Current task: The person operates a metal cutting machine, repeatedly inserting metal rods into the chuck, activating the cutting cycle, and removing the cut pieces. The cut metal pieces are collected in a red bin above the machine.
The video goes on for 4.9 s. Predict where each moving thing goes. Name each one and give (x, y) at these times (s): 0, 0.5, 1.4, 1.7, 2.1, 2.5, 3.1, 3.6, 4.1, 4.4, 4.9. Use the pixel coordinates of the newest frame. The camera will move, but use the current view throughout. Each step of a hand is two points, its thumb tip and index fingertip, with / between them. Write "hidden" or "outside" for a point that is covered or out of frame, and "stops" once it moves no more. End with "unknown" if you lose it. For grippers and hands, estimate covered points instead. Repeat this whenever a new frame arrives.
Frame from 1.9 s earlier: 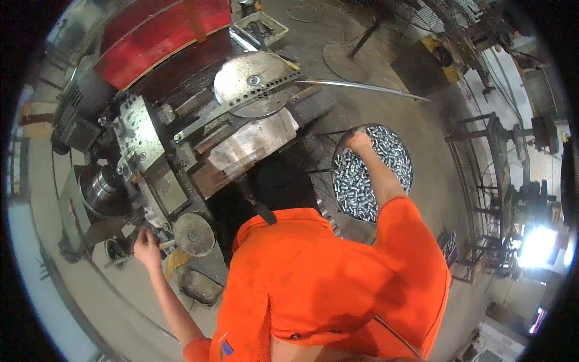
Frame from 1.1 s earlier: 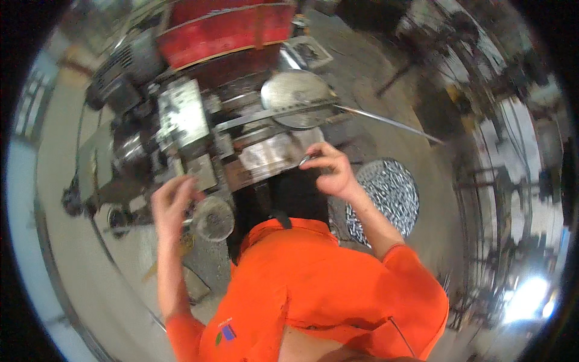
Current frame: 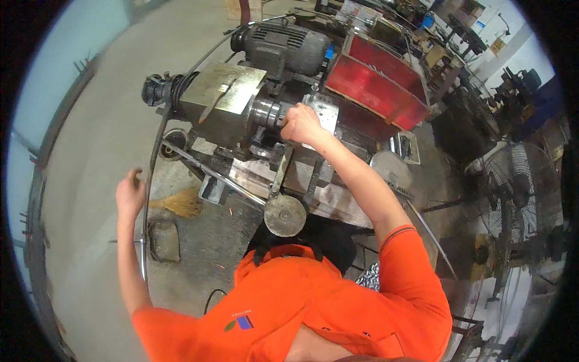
long curved chuck lever: (147, 204) (149, 181) (126, 192) (126, 192) (126, 192) (126, 192) (126, 192) (126, 192) (126, 192) (126, 192) (127, 186)
steel feed lever with large disc: (432, 237) (432, 237) (432, 237) (427, 232) (397, 245) (382, 246) (417, 235) (436, 229) stops
sliding steel tool block: (324, 114) (324, 114) (324, 114) (324, 114) (310, 124) (308, 123) (300, 126) (317, 122) stops
left hand: (139, 181)/(139, 170) (149, 214)/(142, 211) (196, 192)/(196, 186) (189, 186)/(184, 177) (182, 151)/(182, 156) (183, 153)/(178, 150) (190, 152)/(190, 155) (206, 191)/(196, 187) (209, 194)/(200, 189) (203, 200)/(196, 193) (128, 193)/(120, 186)
right hand: (290, 132)/(289, 126) (286, 132)/(280, 127) (397, 201)/(396, 190) (424, 245)/(432, 232) (393, 276)/(400, 273) (370, 279)/(371, 275) (423, 251)/(428, 247) (412, 203)/(411, 173) (338, 271)/(334, 250) (298, 228)/(272, 200) (288, 131)/(286, 127)

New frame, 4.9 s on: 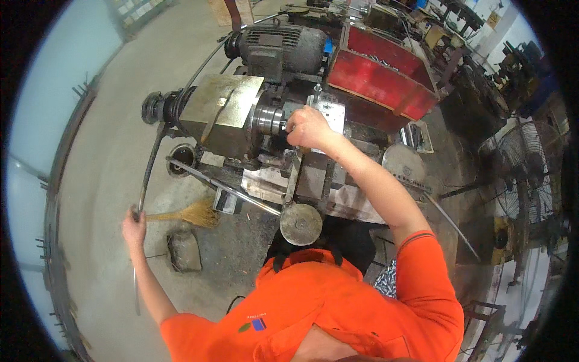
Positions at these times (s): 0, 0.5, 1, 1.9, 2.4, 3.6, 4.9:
long curved chuck lever: (140, 208) (133, 205) (151, 214) (174, 191) stops
left hand: (142, 214)/(133, 208) (137, 211)/(132, 215) (158, 223)/(152, 225) (204, 198)/(195, 184) (246, 179)/(243, 176) (239, 174)/(236, 173) (238, 173)/(233, 172)
right hand: (295, 136)/(293, 132) (286, 136)/(286, 132) (285, 137)/(286, 133) (389, 108)/(388, 89) (422, 258)/(421, 261) (404, 254)/(405, 253) (410, 242)/(405, 241)

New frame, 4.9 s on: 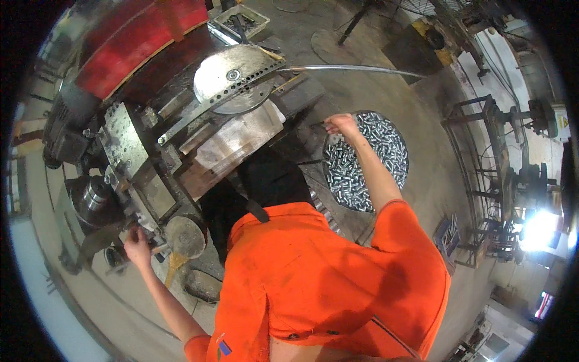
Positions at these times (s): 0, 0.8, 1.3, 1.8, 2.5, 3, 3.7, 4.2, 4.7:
long curved chuck lever: (119, 301) (119, 301) (119, 301) (119, 301) (119, 301) (125, 334) (116, 337) stops
steel feed lever with large disc: (353, 68) (353, 68) (353, 68) (353, 68) (353, 68) (353, 68) (353, 68) (354, 72) (317, 131)
steel cross-slide lever with small disc: (129, 262) (129, 262) (129, 262) (129, 262) (129, 262) (129, 262) (129, 262) (129, 262) (116, 277)
short metal rod piece: hidden hidden (242, 133) (177, 176) hidden hidden (119, 166) stops
left hand: (139, 228)/(137, 230) (141, 227)/(138, 226) (148, 202)/(148, 195) (146, 214)/(154, 215) (157, 321)/(152, 321) (147, 332)/(145, 333) (172, 248)/(162, 244) (145, 257)/(138, 256) (119, 257)/(120, 256)
right hand: (331, 119)/(326, 121) (345, 132)/(350, 130) (249, 169)/(225, 158) (171, 221)/(156, 221) (123, 176)/(120, 171) (123, 179)/(122, 173) (227, 113)/(204, 99) (368, 81)/(369, 72) (340, 168)/(343, 165)

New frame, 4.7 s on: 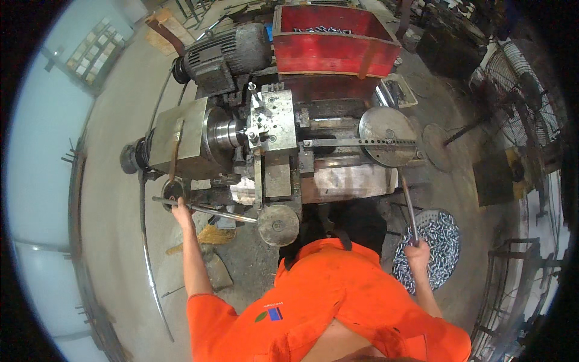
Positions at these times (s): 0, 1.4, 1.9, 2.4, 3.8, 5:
long curved chuck lever: (147, 253) (147, 253) (147, 253) (145, 257) (146, 228) (146, 228)
steel feed lever with large disc: (411, 210) (459, 175) stops
left hand: (179, 195)/(178, 196) (230, 211)/(227, 220) (226, 219)/(219, 221) (144, 253)/(146, 257) (157, 231)/(157, 231) (280, 193)/(298, 206)
right hand: (410, 247)/(412, 246) (418, 201)/(421, 192) (366, 144)/(361, 129) (240, 147)/(241, 138) (429, 229)/(433, 228) (312, 218)/(291, 205)

